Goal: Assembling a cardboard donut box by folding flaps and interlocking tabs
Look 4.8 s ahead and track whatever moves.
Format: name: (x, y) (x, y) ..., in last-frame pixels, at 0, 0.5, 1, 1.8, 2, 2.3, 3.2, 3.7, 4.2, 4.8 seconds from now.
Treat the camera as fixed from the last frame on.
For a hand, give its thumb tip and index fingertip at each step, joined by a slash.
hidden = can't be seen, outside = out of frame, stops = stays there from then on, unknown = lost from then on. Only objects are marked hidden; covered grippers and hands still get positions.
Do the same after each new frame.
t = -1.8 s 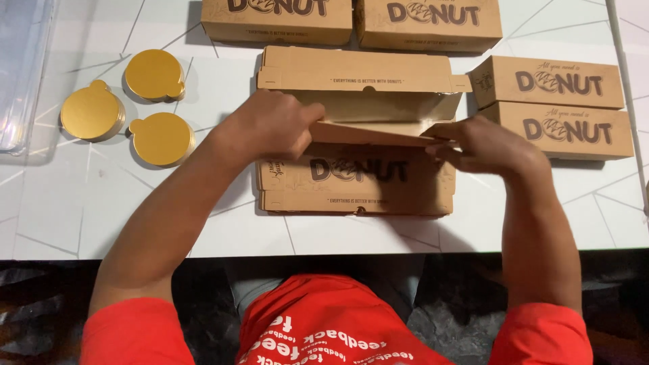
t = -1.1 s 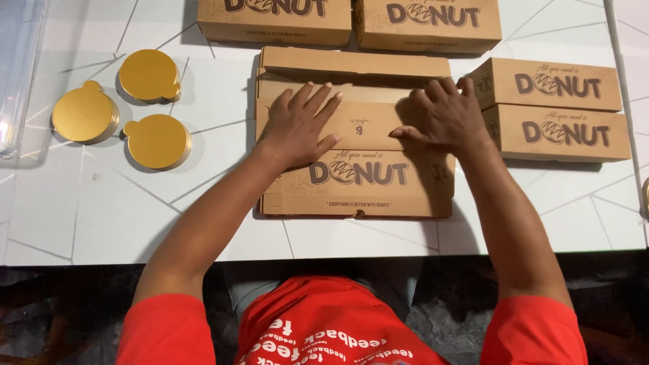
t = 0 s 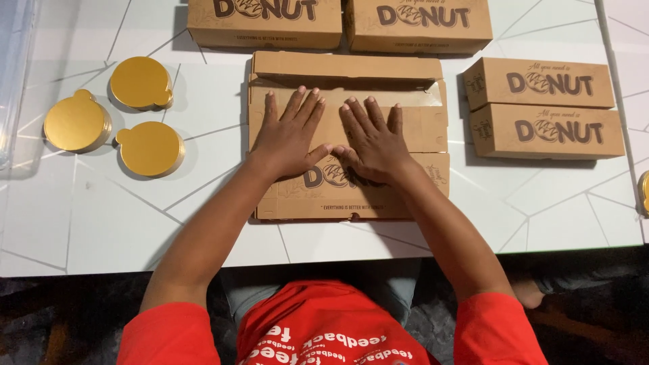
unfolded brown cardboard donut box: (348, 118) (348, 120) (347, 133) (343, 132) stops
left hand: (333, 147)/(321, 104) (302, 149)/(301, 90) (299, 213)/(297, 178) (283, 211)/(281, 199) (278, 204)/(247, 185) (279, 203)/(254, 189) (323, 199)/(314, 166) (354, 203)/(342, 158) (353, 201)/(344, 158) (353, 200)/(349, 154)
right hand: (338, 148)/(347, 109) (386, 151)/(400, 99) (399, 198)/(398, 177) (420, 201)/(424, 199) (422, 200)/(449, 185) (420, 198)/(454, 181) (424, 198)/(455, 184) (390, 212)/(407, 183) (370, 228)/(399, 182) (385, 225)/(406, 183)

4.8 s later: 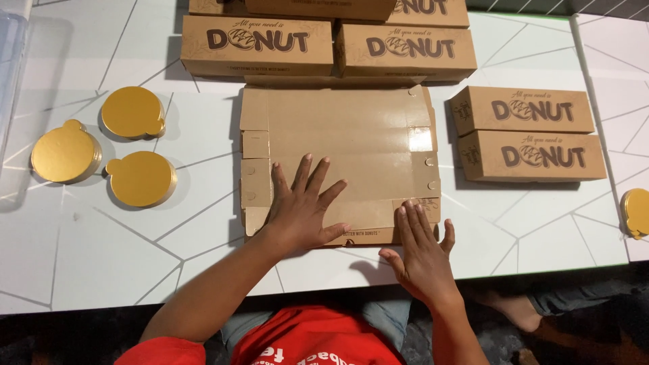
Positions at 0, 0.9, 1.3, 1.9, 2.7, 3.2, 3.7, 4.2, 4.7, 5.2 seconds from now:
unfolded brown cardboard donut box: (339, 155) (339, 155) (337, 155) (337, 155) (337, 155) (337, 156) (334, 157) (334, 175) stops
left hand: (349, 227)/(344, 180) (349, 227)/(343, 183) (350, 228)/(344, 184) (351, 227)/(343, 184) (351, 228)/(344, 185) (350, 227)/(343, 185) (351, 229)/(343, 186) (337, 239)/(338, 212) (337, 171)/(338, 116) (341, 172)/(338, 116)
right hand: (381, 250)/(400, 208) (405, 189)/(445, 166) (376, 201)/(393, 167) (409, 180)/(445, 150) (382, 166)/(395, 138) (371, 185)/(394, 152) (416, 155)/(412, 142) (403, 156)/(434, 137) (399, 157)/(438, 130) (373, 156)/(394, 128)

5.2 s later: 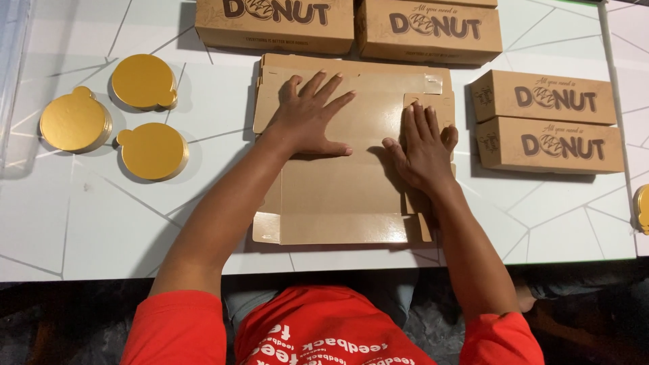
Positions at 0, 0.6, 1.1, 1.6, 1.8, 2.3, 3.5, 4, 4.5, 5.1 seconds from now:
left hand: (354, 154)/(352, 96) (355, 152)/(351, 97) (354, 152)/(350, 96) (352, 152)/(352, 96) (352, 152)/(352, 96) (339, 122)/(343, 89) (284, 101)/(289, 74) (279, 116)/(247, 78) (325, 144)/(301, 108) (304, 128)/(293, 105)
right hand: (386, 139)/(408, 112) (386, 150)/(409, 121) (397, 136)/(410, 112) (408, 103)/(443, 87) (409, 102)/(432, 81) (394, 104)/(404, 84) stops

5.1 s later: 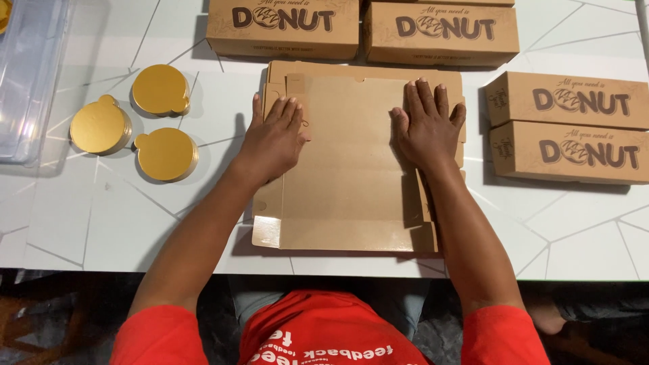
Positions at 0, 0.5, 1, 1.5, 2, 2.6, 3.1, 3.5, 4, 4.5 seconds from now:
left hand: (308, 133)/(300, 110) (267, 153)/(263, 143) (288, 178)/(285, 144) (289, 185)/(295, 163) (285, 191)/(292, 170) (283, 220)/(264, 182) (317, 230)/(295, 185) (322, 234)/(297, 190) (317, 223)/(290, 185) (313, 222)/(286, 183)

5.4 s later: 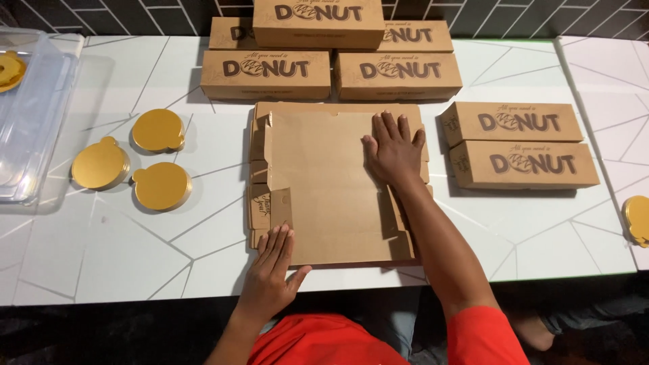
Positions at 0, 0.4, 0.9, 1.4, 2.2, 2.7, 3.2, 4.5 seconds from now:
unfolded brown cardboard donut box: (331, 186) (330, 185) (332, 185) (335, 183) (333, 172) stops
left hand: (305, 264)/(289, 234) (267, 254)/(292, 232) (282, 262)/(293, 234) (246, 249)/(274, 223) (273, 242)/(257, 220) (277, 240)/(248, 209) (281, 237)/(260, 210) (277, 237)/(256, 209)
right hand: (369, 134)/(378, 115) (367, 134)/(377, 117) (379, 124)/(387, 107) (405, 209)/(409, 208) (413, 238)/(409, 230) (422, 222)/(414, 202) (416, 235)/(424, 201) (401, 241)/(395, 213)

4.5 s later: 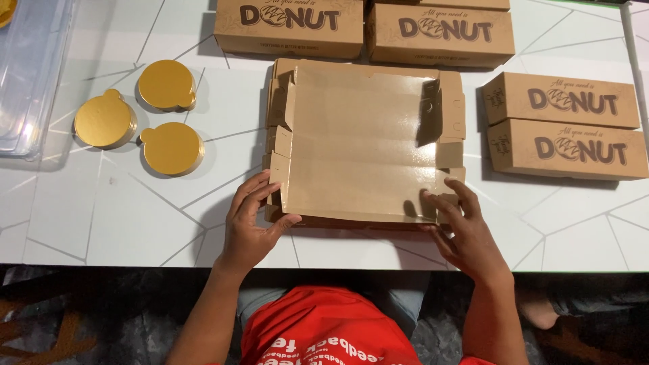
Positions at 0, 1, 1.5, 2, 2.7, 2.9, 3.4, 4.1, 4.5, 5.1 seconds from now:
left hand: (298, 215)/(277, 183) (293, 195)/(279, 181) (286, 187)/(280, 180) (272, 187)/(266, 176) (296, 195)/(277, 175) (295, 194)/(278, 166) (284, 189)/(268, 150) (282, 188)/(264, 144) (294, 180)/(269, 146) (295, 157)/(284, 132)
right hand: (426, 226)/(425, 197) (306, 191)/(300, 177) (292, 194)/(289, 185) (288, 194)/(289, 187) (294, 187)/(294, 183) (299, 187)/(297, 182) (319, 187)/(316, 182) (341, 193)/(336, 186) (356, 194)/(351, 183) (338, 222)/(326, 199)

